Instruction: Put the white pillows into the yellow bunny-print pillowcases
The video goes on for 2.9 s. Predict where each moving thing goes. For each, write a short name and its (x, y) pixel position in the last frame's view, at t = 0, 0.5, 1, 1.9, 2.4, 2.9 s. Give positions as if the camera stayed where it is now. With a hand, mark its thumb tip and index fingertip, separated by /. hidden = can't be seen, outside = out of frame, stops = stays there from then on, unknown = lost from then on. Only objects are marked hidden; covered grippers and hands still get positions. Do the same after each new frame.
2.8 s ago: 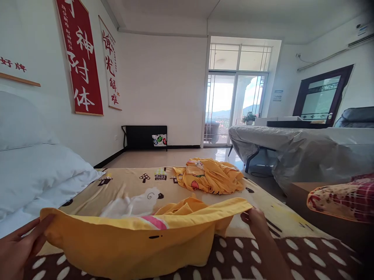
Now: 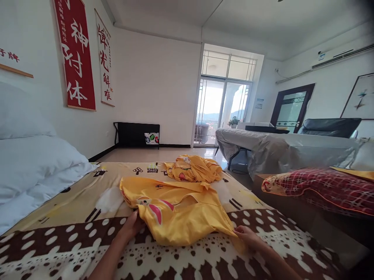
right hand: (232, 229)/(237, 234) (242, 219)/(244, 222) (253, 218)/(249, 221) (247, 227)/(247, 227) stops

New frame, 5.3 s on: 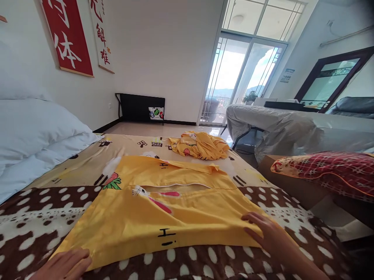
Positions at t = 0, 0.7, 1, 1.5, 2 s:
right hand: (247, 225)/(242, 220) (201, 240)/(192, 232) (202, 244)/(203, 251) (207, 196)/(208, 201) (215, 167)/(213, 169)

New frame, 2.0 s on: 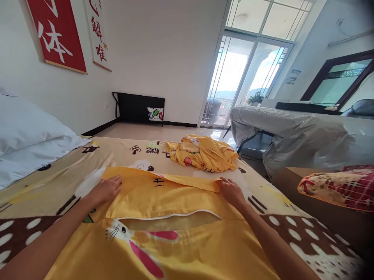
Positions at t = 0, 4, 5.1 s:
yellow bunny-print pillowcase: (167, 233) (165, 259) (172, 259)
left hand: (120, 186)/(122, 184) (121, 264)/(130, 235) (178, 245)/(175, 249)
right hand: (223, 184)/(220, 185) outside unknown

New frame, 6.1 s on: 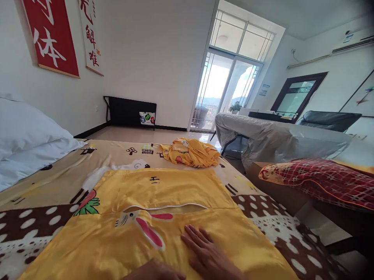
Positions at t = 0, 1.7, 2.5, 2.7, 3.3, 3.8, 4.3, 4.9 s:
yellow bunny-print pillowcase: (167, 226) (158, 231) (165, 225) (161, 225) (162, 222) (164, 223) (163, 220) (165, 218)
left hand: outside/(185, 278) (81, 252)/(91, 230) (142, 179)/(139, 173) (126, 175)/(122, 171) (166, 180)/(168, 174) (117, 179)/(115, 174) (137, 197)/(139, 188) (138, 196)/(138, 189)
right hand: (190, 261)/(180, 238) (242, 240)/(240, 225) (184, 180)/(183, 174) (205, 178)/(206, 173) (171, 180)/(169, 174) (212, 182)/(214, 176) (193, 194)/(193, 186) (202, 202)/(199, 204)

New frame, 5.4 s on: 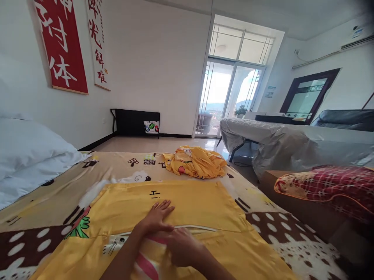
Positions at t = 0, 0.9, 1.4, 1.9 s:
yellow bunny-print pillowcase: (167, 237) (164, 244) (164, 244) (161, 243)
left hand: (173, 231)/(175, 208) (162, 207)/(161, 202) (166, 212)/(170, 215) (161, 206)/(168, 200)
right hand: (172, 258)/(167, 251) (163, 255)/(163, 252) (168, 230)/(163, 221) (168, 222)/(165, 225)

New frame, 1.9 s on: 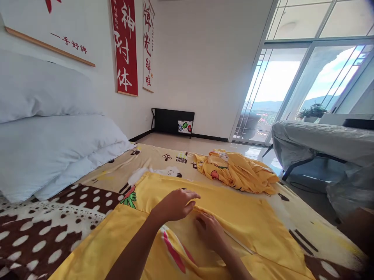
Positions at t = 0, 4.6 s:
yellow bunny-print pillowcase: (190, 237) (190, 220)
white pillow: (56, 149) (55, 125)
left hand: (194, 203)/(201, 200) (72, 128)/(71, 126)

